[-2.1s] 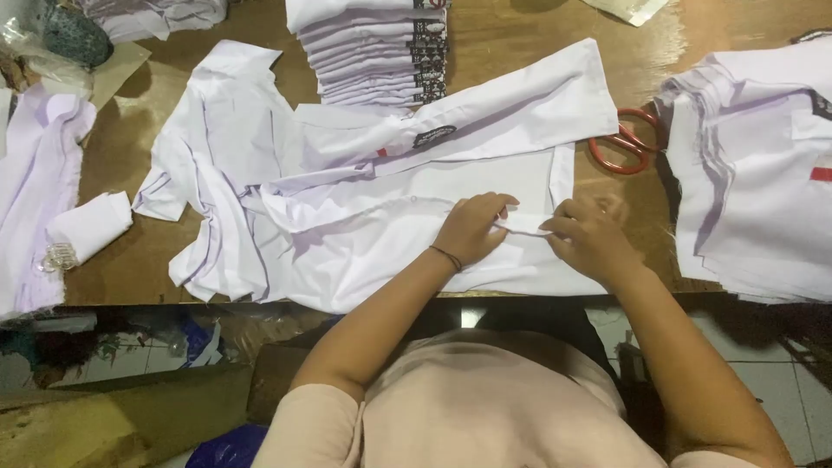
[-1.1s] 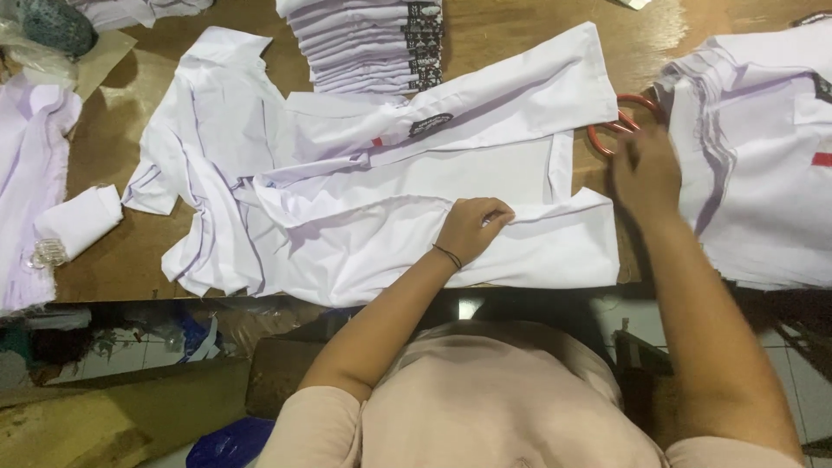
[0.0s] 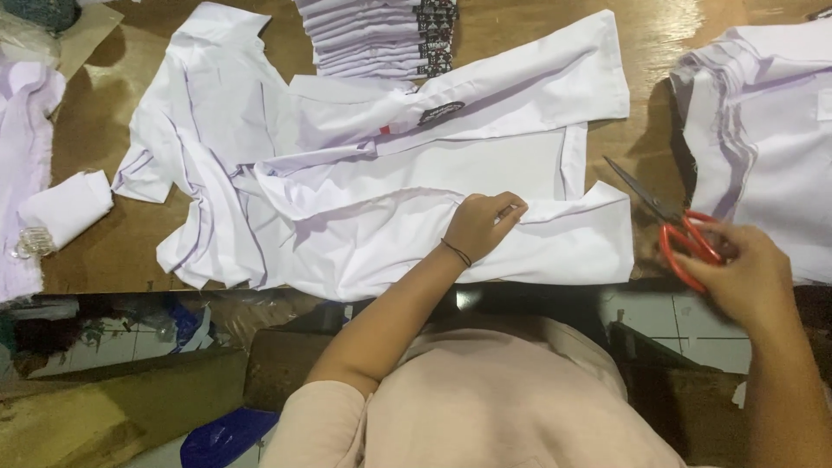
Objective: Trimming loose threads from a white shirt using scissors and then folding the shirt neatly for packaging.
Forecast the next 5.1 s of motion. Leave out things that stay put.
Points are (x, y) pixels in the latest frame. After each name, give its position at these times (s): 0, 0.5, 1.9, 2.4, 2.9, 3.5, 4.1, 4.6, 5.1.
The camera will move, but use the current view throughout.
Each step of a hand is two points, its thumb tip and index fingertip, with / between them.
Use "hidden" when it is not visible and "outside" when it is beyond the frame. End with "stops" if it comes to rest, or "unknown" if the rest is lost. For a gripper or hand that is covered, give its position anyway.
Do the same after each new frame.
white shirt with crest badge: (429, 172) (431, 172) (428, 173) (429, 172) (434, 175) (443, 179) stops
red-handled scissors: (673, 224) (608, 259) (655, 186) (635, 168) (642, 168) (657, 172) stops
left hand: (520, 210)/(520, 213) (521, 209)/(518, 210) (519, 237)/(517, 245) (451, 235)/(461, 224) (346, 215)/(355, 202) (335, 207)/(334, 190) (600, 272)/(639, 226) (580, 254)/(595, 249) (572, 255)/(582, 252)
right hand: (669, 258)/(683, 223) (622, 299)/(632, 257) (658, 208)/(674, 193) (634, 186)/(653, 183) (641, 192)/(666, 186) (617, 254)/(621, 246) (681, 229)/(687, 236) (614, 267)/(611, 245) (625, 258)/(626, 250)

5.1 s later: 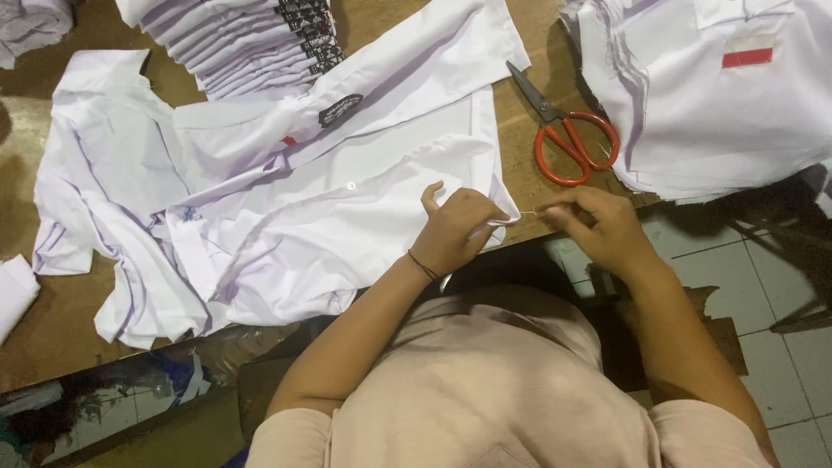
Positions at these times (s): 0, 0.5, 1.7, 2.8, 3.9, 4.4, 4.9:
red-handled scissors: (555, 121) (555, 121) (553, 118) (573, 316) (556, 296) (583, 176) (549, 151)
left hand: (496, 223)/(503, 220) (501, 231)/(507, 233) (529, 233)/(523, 237) (498, 227)/(499, 231) (488, 225)/(489, 231) (474, 263)/(479, 272) (368, 254)/(387, 239)
right hand: (543, 215)/(543, 207) (534, 213)/(538, 223) (560, 153)/(584, 140) (588, 338)/(573, 354) (573, 317)/(559, 331) (577, 199)/(595, 213) (551, 171)/(580, 148)

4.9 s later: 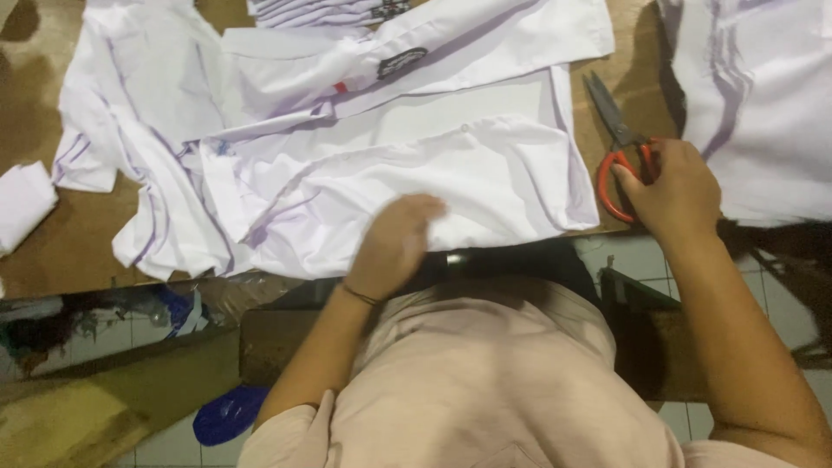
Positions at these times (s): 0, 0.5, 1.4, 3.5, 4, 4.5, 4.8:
white shirt with crest badge: (406, 137) (399, 141) (380, 171) (404, 186) (411, 160) (417, 145) (400, 151)
red-handled scissors: (627, 146) (610, 150) (552, 174) stops
left hand: (420, 222)/(442, 210) (264, 234)/(252, 209) (152, 288)/(164, 285) (213, 290)/(214, 276) (220, 245)/(222, 237) (189, 202)/(205, 206) (212, 221)/(218, 213)
right hand: (618, 167)/(654, 148) (614, 170)/(656, 153) (510, 194)/(503, 187) unknown

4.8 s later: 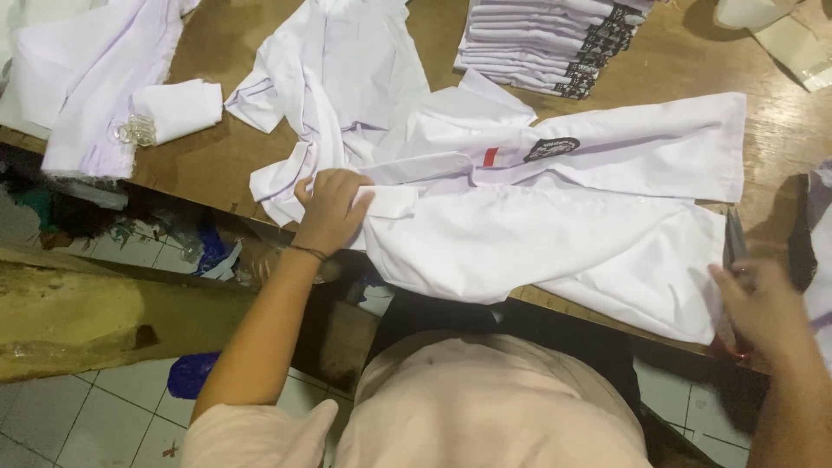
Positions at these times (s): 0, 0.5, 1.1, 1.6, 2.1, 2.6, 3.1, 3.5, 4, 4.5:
white shirt with crest badge: (546, 205) (544, 205) (546, 206) (544, 209) (539, 200) (531, 199) (526, 197) (530, 199) (534, 185) (544, 173)
left hand: (369, 196)/(370, 191) (371, 204)/(363, 199) (373, 205)/(363, 202) (341, 187)/(353, 188) (376, 159)/(373, 161) (338, 151)/(339, 148) (357, 194)/(371, 187) (377, 161)/(393, 154) (343, 117)/(367, 75) (346, 135)/(354, 80)
right hand: (711, 268)/(732, 277) (705, 310)/(727, 294) (701, 308)/(715, 300) (716, 310)/(732, 303) (763, 292)/(795, 279) (773, 295)/(790, 278) (670, 218)/(670, 204) (619, 184)/(614, 182) (705, 61)/(704, 61) outside

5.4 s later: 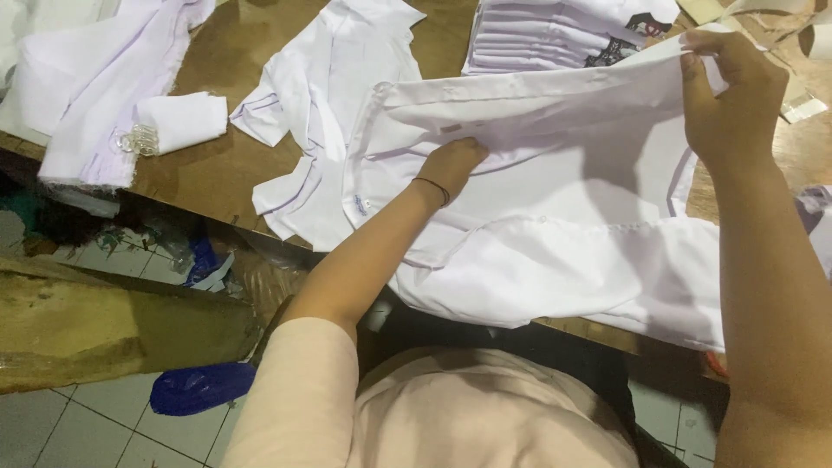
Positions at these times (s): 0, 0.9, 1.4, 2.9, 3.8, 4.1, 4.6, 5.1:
white shirt with crest badge: (533, 202) (535, 206) (545, 210) (556, 219) stops
left hand: (457, 165)/(479, 163) (462, 167)/(471, 168) (383, 192)/(376, 210) (414, 223)/(431, 216) (422, 224)/(424, 219) stops
right hand: (695, 55)/(688, 42) (679, 75)/(672, 61) (686, 105)/(688, 91) (487, 181)/(486, 150) (425, 190)/(428, 185) (431, 211)/(428, 203) (426, 220)/(429, 217) (425, 224)/(434, 220)

